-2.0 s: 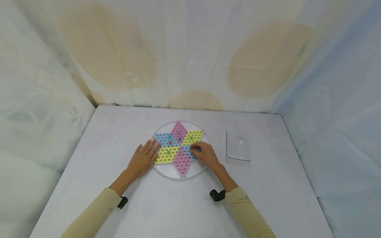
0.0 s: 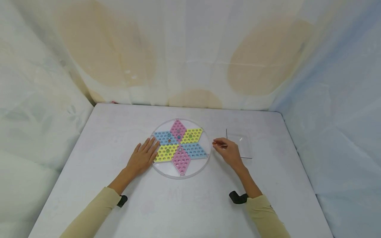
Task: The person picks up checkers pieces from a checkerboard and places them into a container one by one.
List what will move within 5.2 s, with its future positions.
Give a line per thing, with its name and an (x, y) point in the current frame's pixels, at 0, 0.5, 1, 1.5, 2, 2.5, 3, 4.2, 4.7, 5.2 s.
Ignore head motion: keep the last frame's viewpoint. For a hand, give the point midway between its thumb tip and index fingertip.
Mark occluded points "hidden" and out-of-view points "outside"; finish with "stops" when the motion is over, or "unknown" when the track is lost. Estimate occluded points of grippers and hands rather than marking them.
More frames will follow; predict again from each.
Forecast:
red glass marble: (214, 143) (224, 142) (230, 143) (231, 146) (231, 149) (230, 150) (230, 150) (230, 155) stops
right hand: (217, 144) (226, 142) (233, 144) (233, 148) (234, 150) (233, 152) (233, 152) (232, 144) (221, 142) (209, 141)

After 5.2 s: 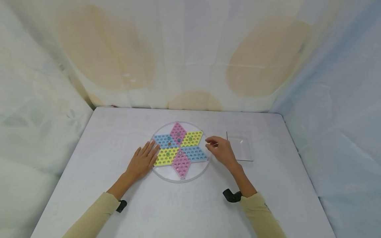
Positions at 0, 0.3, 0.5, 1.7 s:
right hand: (209, 144) (204, 142) (201, 141) (194, 139)

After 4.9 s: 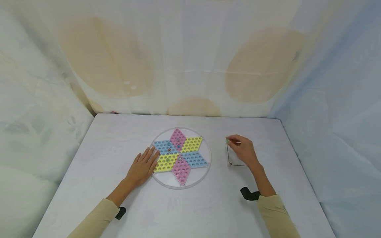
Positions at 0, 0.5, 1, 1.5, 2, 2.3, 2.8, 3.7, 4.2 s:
green glass marble: (227, 140) (232, 145) (231, 153) (230, 155) (230, 157) (230, 158) (230, 159) (230, 160) hidden
right hand: (230, 141) (235, 146) (234, 153) (234, 156) (234, 158) (233, 159) (233, 159) (228, 147) unknown

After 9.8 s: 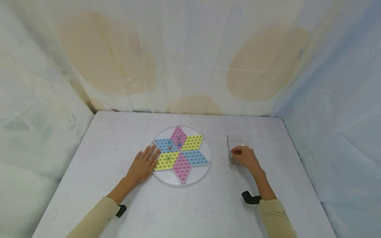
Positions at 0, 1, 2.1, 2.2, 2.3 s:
right hand: (235, 154) (232, 147) (205, 149) stops

